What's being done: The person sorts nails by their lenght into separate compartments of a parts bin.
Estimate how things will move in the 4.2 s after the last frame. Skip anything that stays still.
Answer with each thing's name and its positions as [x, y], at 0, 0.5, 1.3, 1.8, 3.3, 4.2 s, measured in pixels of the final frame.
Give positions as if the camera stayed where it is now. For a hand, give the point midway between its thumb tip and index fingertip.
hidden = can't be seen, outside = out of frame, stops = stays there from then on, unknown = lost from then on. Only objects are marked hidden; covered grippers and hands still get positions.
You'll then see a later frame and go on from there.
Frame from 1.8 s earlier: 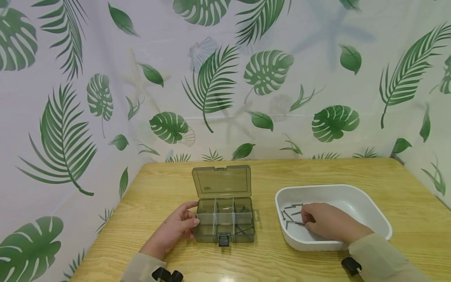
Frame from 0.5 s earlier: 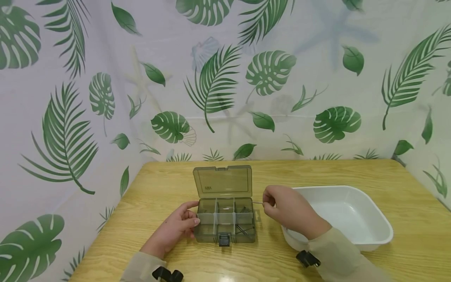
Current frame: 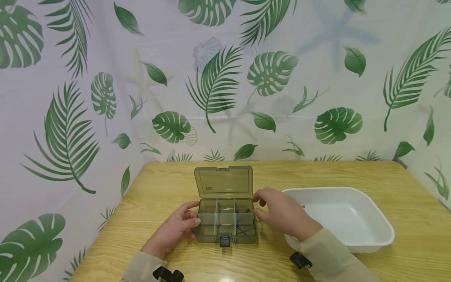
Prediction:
medium metal nail: hidden hidden [302, 225] [302, 226] [261, 214] [225, 230]
right hand: [258, 201] [272, 199] [305, 215] [307, 221] [265, 208] [240, 210]

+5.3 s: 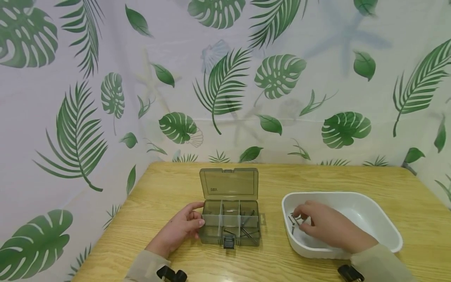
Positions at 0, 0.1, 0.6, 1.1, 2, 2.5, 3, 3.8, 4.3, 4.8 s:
medium metal nail: [295, 222] [295, 222] [298, 233] [300, 236] [266, 217] [237, 223] hidden hidden hidden hidden
right hand: [295, 215] [296, 219] [296, 226] [303, 229] [268, 211] [245, 215] [242, 215] [289, 207] [293, 218] [298, 224]

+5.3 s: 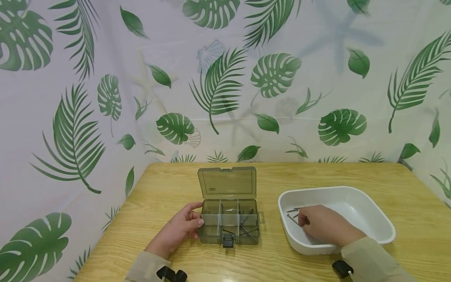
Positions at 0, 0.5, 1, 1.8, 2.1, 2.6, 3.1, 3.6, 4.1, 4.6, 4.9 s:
medium metal nail: [303, 225] [303, 224] [289, 214] [247, 205] [233, 206] hidden hidden hidden hidden hidden hidden
short metal nail: hidden hidden hidden hidden hidden hidden hidden [301, 217] [301, 217] [306, 229] [304, 222]
right hand: [303, 220] [302, 218] [292, 206] [251, 200] [241, 199] [246, 202] [271, 203] [298, 209] [302, 212] [309, 221] [306, 216]

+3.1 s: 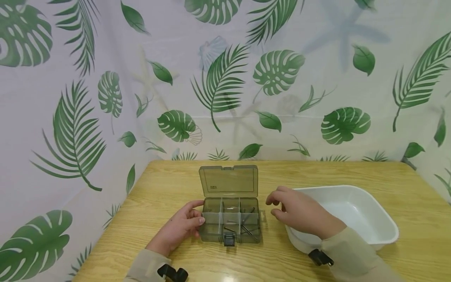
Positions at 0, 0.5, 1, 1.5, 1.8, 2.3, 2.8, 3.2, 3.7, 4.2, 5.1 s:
white plastic tray: [340, 217] [340, 217] [340, 217] [340, 217] [340, 217] [338, 218] [332, 217] stops
short metal nail: hidden [303, 216] [303, 216] [308, 228] [306, 221] [289, 214] [267, 213] [233, 218] [213, 220] hidden hidden
right hand: [273, 202] [300, 209] [304, 212] [311, 220] [308, 215] [289, 207] [270, 206] [239, 211] [221, 212] [232, 210] [296, 211]

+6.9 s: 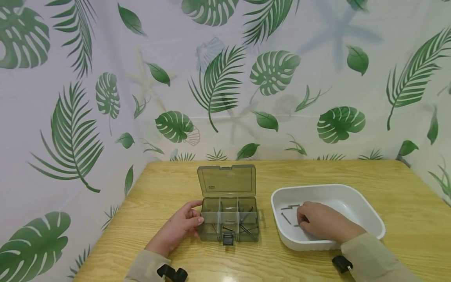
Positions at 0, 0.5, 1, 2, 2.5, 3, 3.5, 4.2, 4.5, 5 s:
short metal nail: [298, 226] [287, 210] [247, 213] hidden hidden hidden hidden hidden hidden hidden
short metal nail: [286, 219] [286, 219] [286, 219] [286, 219] [286, 219] [286, 219] [295, 217] [299, 222] [296, 215] [281, 208]
right hand: [301, 217] [287, 206] [251, 207] [228, 211] [262, 203] [290, 210] [291, 213] [302, 214] [296, 208] [280, 203]

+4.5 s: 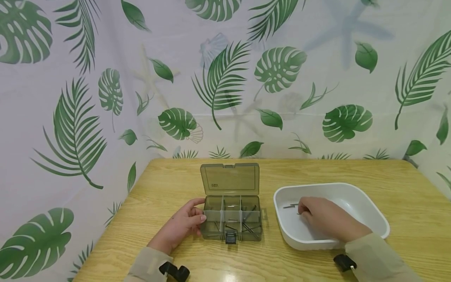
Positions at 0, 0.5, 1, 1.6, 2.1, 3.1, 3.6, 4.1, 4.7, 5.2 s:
short metal nail: [301, 215] [285, 209] [251, 212] [218, 219] hidden hidden hidden hidden hidden hidden
short metal nail: [295, 204] [295, 204] [295, 204] [295, 204] [295, 204] [295, 204] [298, 206] [309, 220] [305, 214] [287, 208]
right hand: [300, 208] [284, 203] [257, 206] [225, 212] [225, 210] [292, 202] [299, 207] [310, 215] [306, 209] [289, 201]

